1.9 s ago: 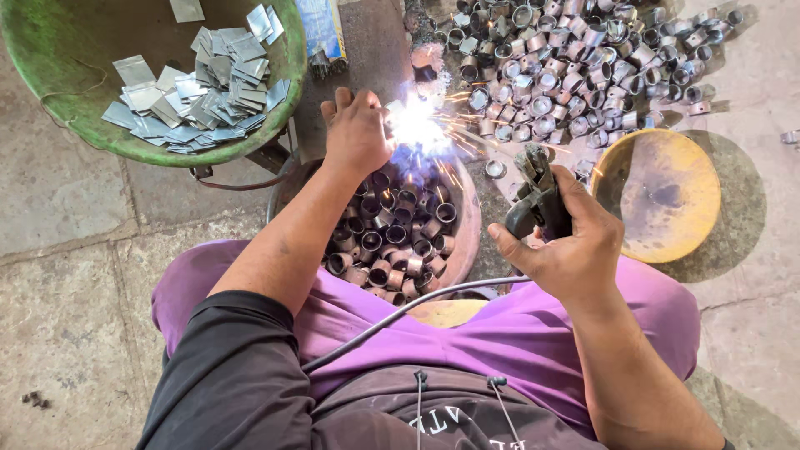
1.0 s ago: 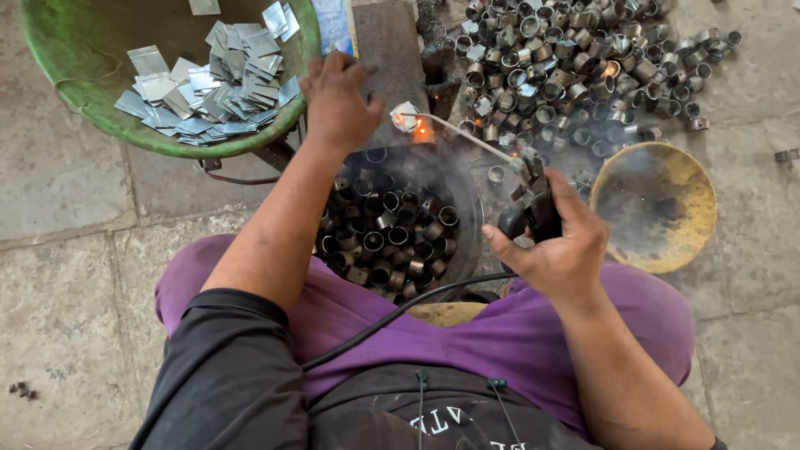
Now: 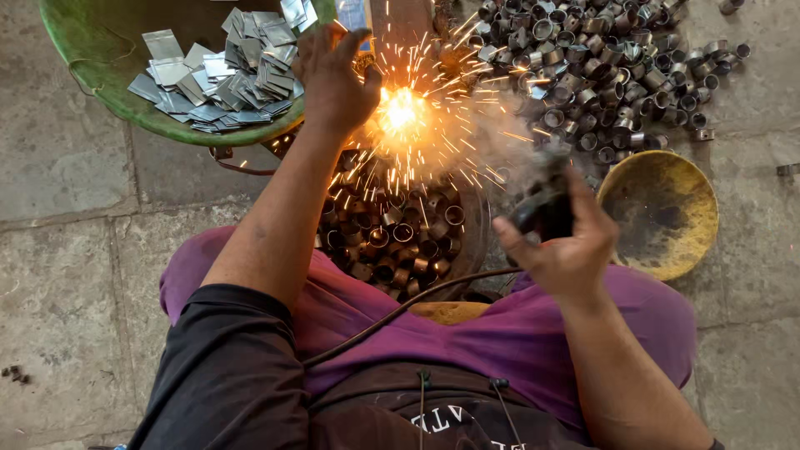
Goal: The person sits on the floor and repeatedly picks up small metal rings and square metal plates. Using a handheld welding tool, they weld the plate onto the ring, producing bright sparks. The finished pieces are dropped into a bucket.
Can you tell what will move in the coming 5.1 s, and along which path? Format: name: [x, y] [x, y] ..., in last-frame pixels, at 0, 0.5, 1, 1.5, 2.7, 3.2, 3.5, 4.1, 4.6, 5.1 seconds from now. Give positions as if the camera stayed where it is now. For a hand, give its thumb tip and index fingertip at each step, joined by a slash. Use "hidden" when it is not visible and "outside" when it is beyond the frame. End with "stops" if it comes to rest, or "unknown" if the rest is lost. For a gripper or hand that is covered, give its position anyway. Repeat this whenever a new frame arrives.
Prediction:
welding electrode holder with rod: [542, 202] [640, 199] [648, 196] [663, 195] [666, 195] [629, 193] [620, 190] [616, 190] [611, 195] [619, 192]
small metal ring: hidden hidden hidden [405, 249] [462, 169] [433, 145] [422, 119] stops
left hand: [366, 76]/[367, 38] [419, 149]/[426, 82] [413, 135]/[427, 81] [402, 251]/[432, 227] [448, 191]/[451, 178] [433, 163]/[436, 123] [417, 144]/[412, 113] [298, 71]/[287, 44] [282, 70]/[278, 58] [327, 78]/[312, 56]
right hand: [502, 215]/[546, 165] [678, 166]/[651, 167] [682, 170]/[665, 160] [710, 169]/[684, 167] [720, 173]/[687, 168] [666, 164]/[645, 165] [645, 161]/[633, 155] [602, 175]/[634, 155] [601, 178]/[626, 163] [608, 177]/[630, 166]

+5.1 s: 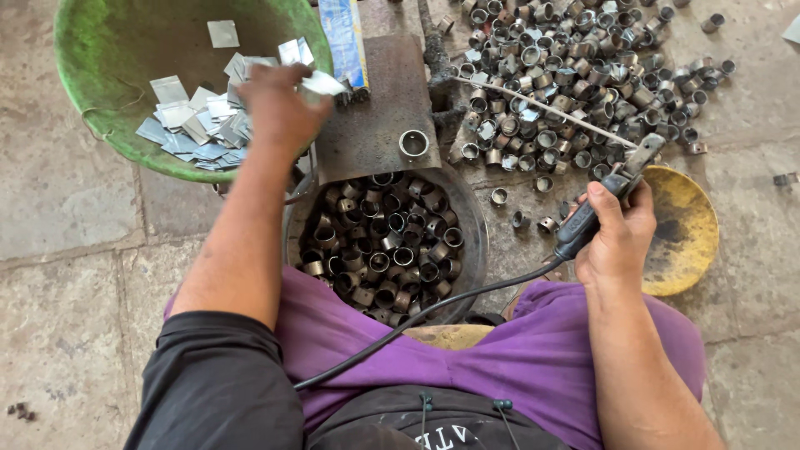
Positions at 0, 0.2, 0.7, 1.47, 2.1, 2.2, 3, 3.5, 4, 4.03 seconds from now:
welding electrode holder with rod: [605, 200] [598, 197] [583, 210] [561, 215] [542, 217] [541, 218] [538, 215] [549, 211] [525, 215] [524, 215]
square metal plate: [322, 84] [410, 126] [415, 134] [413, 133] [414, 131] [414, 132] hidden hidden [416, 131] [416, 131]
left hand: [325, 100]/[311, 80] [405, 142]/[401, 122] [410, 152]/[403, 125] [410, 151]/[404, 117] [412, 151]/[407, 143] [414, 153]/[407, 142] [406, 149]/[404, 141] [410, 158]/[406, 136] [376, 93]/[367, 71] [374, 91]/[367, 70]
right hand: [593, 187]/[614, 176] [578, 188]/[607, 171] [541, 223]/[593, 184] [519, 238]/[570, 186] [506, 242]/[553, 189] [505, 241]/[550, 189] [500, 239]/[541, 190] [513, 230]/[554, 176] [489, 236]/[533, 183] [488, 236]/[532, 182]

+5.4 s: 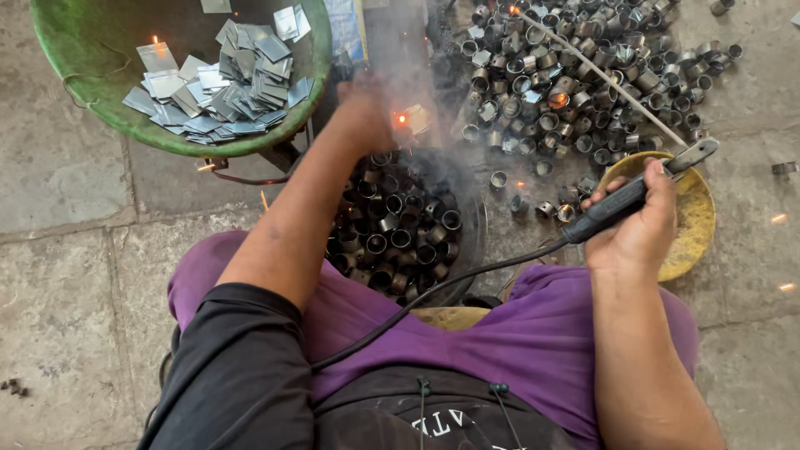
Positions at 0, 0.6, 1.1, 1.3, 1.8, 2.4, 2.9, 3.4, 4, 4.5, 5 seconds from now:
welding electrode holder with rod: [629, 198] [639, 200] [669, 199] [657, 190] [632, 186] [638, 192] [635, 196] [627, 197] [624, 199] [617, 192] [576, 187]
small metal ring: [414, 122] [411, 102] [563, 94] hidden hidden hidden hidden hidden hidden hidden hidden
square metal plate: [415, 119] [414, 97] [565, 90] hidden hidden hidden hidden hidden hidden hidden hidden
square metal plate: hidden hidden hidden hidden hidden hidden hidden hidden hidden [297, 28] [413, 113]
left hand: [403, 127]/[399, 86] [421, 117]/[415, 65] [450, 169]/[460, 126] [375, 236]/[364, 223] [361, 228]/[357, 222] [407, 136]/[416, 131] [293, 64]/[280, 42] [275, 69]/[270, 62] [285, 71]/[269, 49] [306, 51]/[265, 11] [415, 131]/[400, 97]
right hand: [659, 167]/[645, 164] [672, 172]/[658, 164] [731, 173]/[697, 168] [710, 165]/[676, 169] [672, 155]/[651, 153] [673, 163]/[658, 161] [663, 167]/[649, 163] [650, 166]/[637, 167] [647, 169]/[636, 167] [633, 169]/[625, 164] [548, 193]/[583, 163]

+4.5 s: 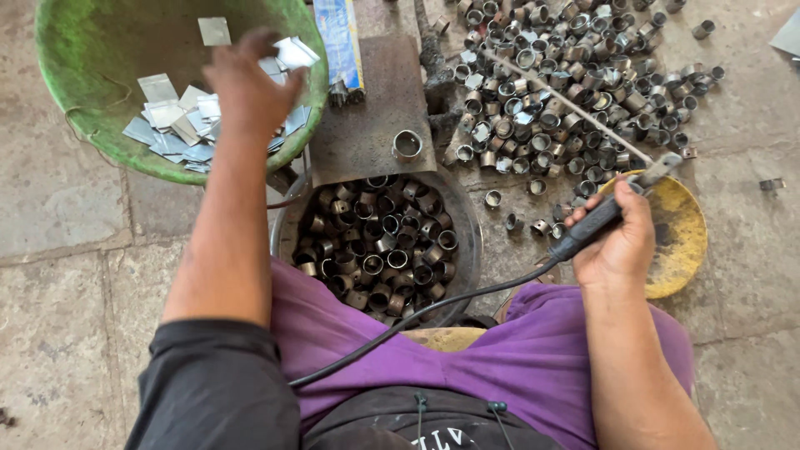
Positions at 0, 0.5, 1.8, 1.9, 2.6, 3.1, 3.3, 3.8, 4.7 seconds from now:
welding electrode holder with rod: [609, 210] [568, 206] [555, 216] [551, 218] [542, 216] [539, 215] [537, 215] [534, 215] [511, 219]
square metal plate: [295, 54] [409, 133] stops
left hand: [304, 75]/[265, 38] [411, 150]/[396, 117] [409, 155]/[395, 113] [409, 153]/[401, 131] [410, 156]/[402, 142] [411, 157]/[403, 143] [410, 157]/[402, 143] [404, 155]/[397, 146] [372, 107]/[360, 85]
right hand: [623, 187]/[616, 182] [541, 212]/[574, 182] [517, 235]/[567, 186] [515, 236]/[564, 187] [505, 239]/[550, 189] [502, 238]/[549, 189] [501, 238]/[548, 189] [497, 238]/[541, 188] [480, 240]/[518, 187]

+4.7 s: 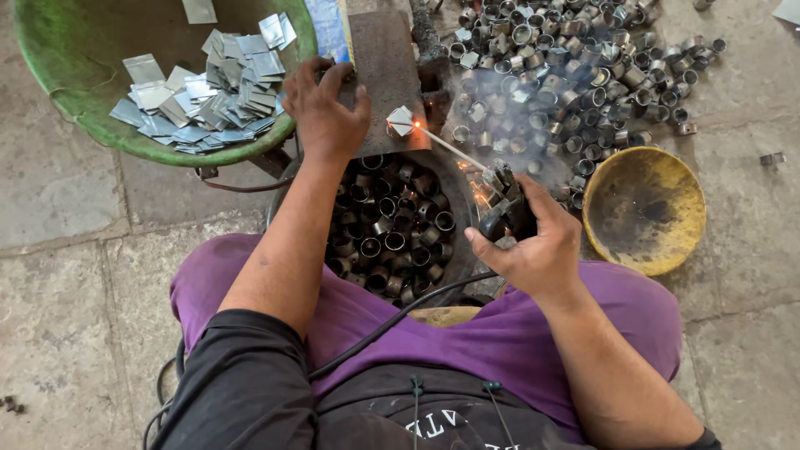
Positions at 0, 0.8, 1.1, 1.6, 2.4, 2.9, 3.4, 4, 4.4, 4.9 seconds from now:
welding electrode holder with rod: [505, 207] [506, 205] [598, 193] [619, 200] [664, 198] [618, 177] [623, 184] [626, 190] [624, 190] [617, 193]
small metal ring: [401, 124] [401, 124] [401, 124] [399, 125] [557, 78] hidden hidden hidden hidden hidden
square metal plate: [401, 120] [401, 120] [401, 120] [400, 121] [557, 73] hidden hidden hidden hidden hidden
small metal ring: hidden hidden hidden hidden hidden hidden [419, 147] [401, 127] stops
left hand: [360, 92]/[347, 69] [349, 98]/[346, 60] [398, 128]/[393, 68] [400, 137]/[402, 81] [447, 203]/[458, 164] [359, 260]/[355, 255] [407, 166]/[417, 154] [367, 117]/[369, 96] [259, 86]/[269, 70] [270, 89]/[263, 64]
right hand: [473, 231]/[511, 174] [475, 228]/[507, 180] [577, 186]/[608, 160] [628, 180]/[635, 161] [712, 175]/[692, 164] [649, 152]/[633, 142] [654, 155]/[638, 147] [655, 167]/[641, 155] [649, 163]/[635, 156] [644, 165]/[631, 156]

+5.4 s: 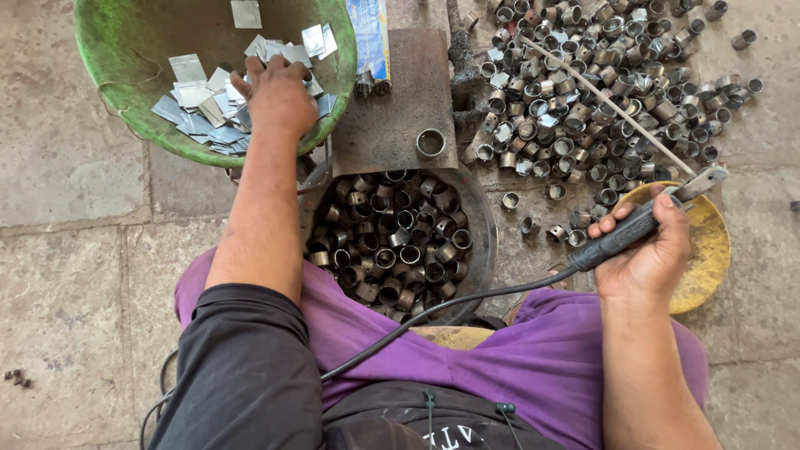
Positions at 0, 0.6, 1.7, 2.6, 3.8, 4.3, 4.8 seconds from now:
welding electrode holder with rod: [639, 225] [640, 225] [631, 224] [638, 221] [564, 236] [556, 233] [553, 231]
left hand: [299, 101]/[304, 76] [295, 103]/[293, 73] [292, 110]/[302, 89] [431, 159]/[422, 122] [426, 155]/[420, 144] stops
right hand: [667, 200]/[654, 188] [666, 205]/[652, 189] [655, 201]/[645, 185] [626, 213]/[645, 189] [524, 255]/[572, 208] [514, 253]/[563, 205] [512, 251]/[560, 201]

